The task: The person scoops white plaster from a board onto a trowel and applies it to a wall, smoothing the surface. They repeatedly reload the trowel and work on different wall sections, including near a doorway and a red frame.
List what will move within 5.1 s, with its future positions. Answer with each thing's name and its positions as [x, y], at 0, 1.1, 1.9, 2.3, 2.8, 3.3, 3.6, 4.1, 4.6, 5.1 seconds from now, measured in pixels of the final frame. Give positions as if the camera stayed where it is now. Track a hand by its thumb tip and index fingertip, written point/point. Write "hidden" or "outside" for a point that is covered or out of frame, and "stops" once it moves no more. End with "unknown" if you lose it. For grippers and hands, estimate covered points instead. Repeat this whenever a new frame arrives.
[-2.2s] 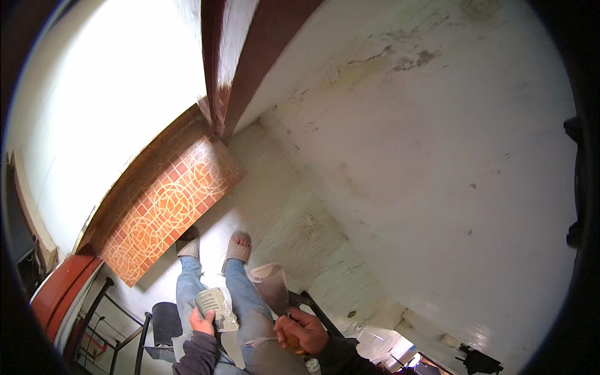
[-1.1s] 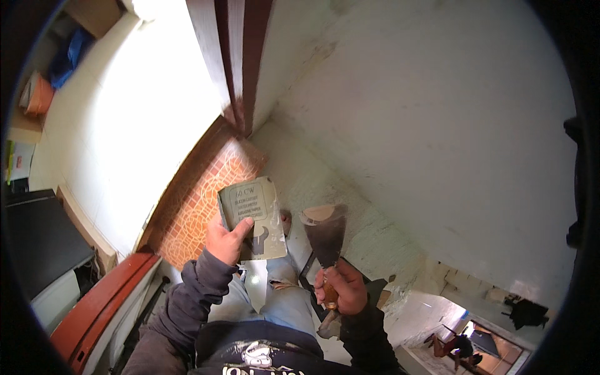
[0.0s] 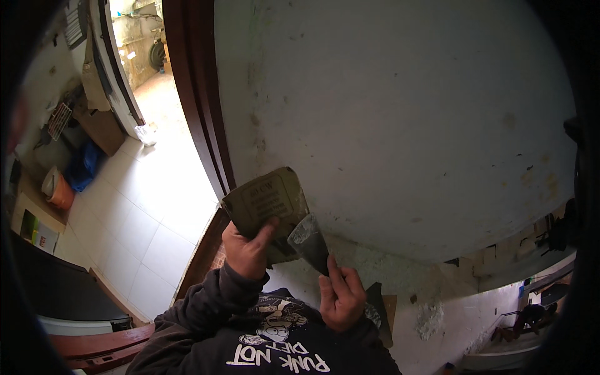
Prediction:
putty knife with wooden handle: [317, 255] [379, 273] [403, 278] [400, 262] [399, 252] [389, 254] [386, 245] [371, 233] [367, 227] [375, 252]
folded green sandpaper sheet: [268, 214] [295, 246] [387, 255] [375, 231] [370, 210] [373, 195] [375, 180] [360, 168] [349, 165] [350, 180]
left hand: [272, 224]/[271, 210] [295, 253]/[294, 237] [387, 260]/[391, 247] [376, 234]/[380, 224] [370, 213]/[375, 205] [376, 199]/[377, 193] [378, 189]/[376, 180] [368, 178]/[363, 170] [358, 173]/[354, 163] [354, 186]/[352, 178]
right hand: [324, 278]/[331, 258] [384, 286]/[372, 290] [399, 295]/[408, 280] [393, 276]/[404, 263] [400, 265]/[389, 257] [378, 266]/[385, 257] [375, 261]/[387, 248] [364, 255]/[378, 236] [358, 249]/[371, 228] [368, 266]/[372, 257]

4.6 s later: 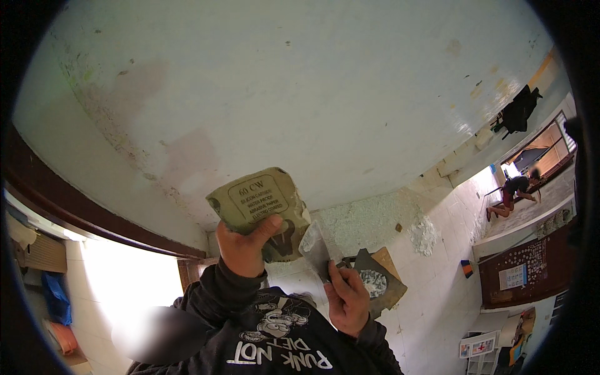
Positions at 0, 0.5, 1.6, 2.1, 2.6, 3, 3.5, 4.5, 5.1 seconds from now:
putty knife with wooden handle: [324, 260] [346, 261] [376, 304] [376, 296] [377, 303] [394, 311] [427, 279] [373, 242] [383, 263]
folded green sandpaper sheet: [262, 212] [274, 216] [344, 298] [337, 308] [342, 306] [346, 284] [395, 239] [313, 197] [291, 190]
left hand: [280, 220]/[267, 201] [283, 224]/[276, 208] [336, 292]/[340, 289] [328, 303]/[332, 300] [334, 301]/[335, 299] [344, 282]/[344, 276] [395, 239]/[398, 229] [323, 210]/[317, 183] [298, 202]/[288, 180]
right hand: [327, 287]/[330, 264] [346, 281]/[346, 267] [377, 314]/[377, 307] [379, 304]/[378, 302] [378, 310]/[378, 312] [401, 318]/[393, 314] [428, 300]/[426, 288] [384, 271]/[385, 252] [398, 289]/[389, 268]

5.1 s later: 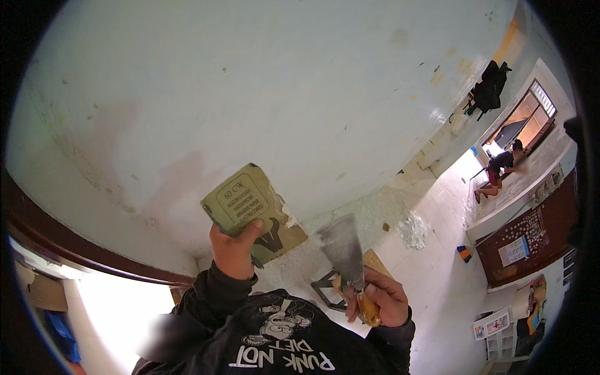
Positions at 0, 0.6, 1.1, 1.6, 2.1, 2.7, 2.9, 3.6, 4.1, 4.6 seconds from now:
putty knife with wooden handle: [351, 268] [318, 285] [325, 291] [329, 296] [332, 294] [407, 239] [433, 190] [450, 85] [443, 80] [425, 79]
folded green sandpaper sheet: [253, 214] [236, 262] [246, 270] [255, 271] [244, 255] [258, 217] [265, 202] [297, 132] [305, 136] [305, 137]
left hand: [260, 223]/[250, 205] [248, 259]/[238, 248] [246, 260]/[260, 261] [249, 269]/[254, 254] [261, 251]/[262, 236] [254, 221]/[245, 205] [263, 207]/[258, 192] [293, 127]/[282, 123] [300, 138]/[295, 125] [300, 137]/[296, 125]
right hand: [369, 289]/[357, 271] [346, 303]/[326, 286] [356, 312]/[334, 291] [359, 322]/[343, 300] [361, 324]/[347, 302] [413, 265]/[403, 248] [439, 210]/[433, 200] [453, 88]/[450, 93] [440, 88]/[443, 91] [419, 78]/[422, 87]

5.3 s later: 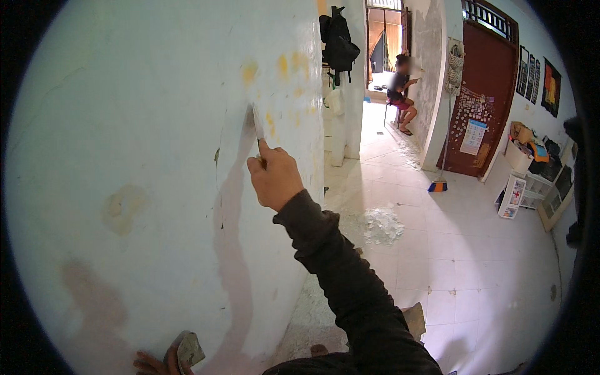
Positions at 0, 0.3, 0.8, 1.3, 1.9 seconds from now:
putty knife with wooden handle: [259, 136] [245, 145] [258, 182] [254, 135] [245, 173]
right hand: [253, 163]/[262, 144] [231, 166]/[245, 150] [257, 197]/[259, 179] [242, 161]/[252, 143] [239, 209]/[246, 184]

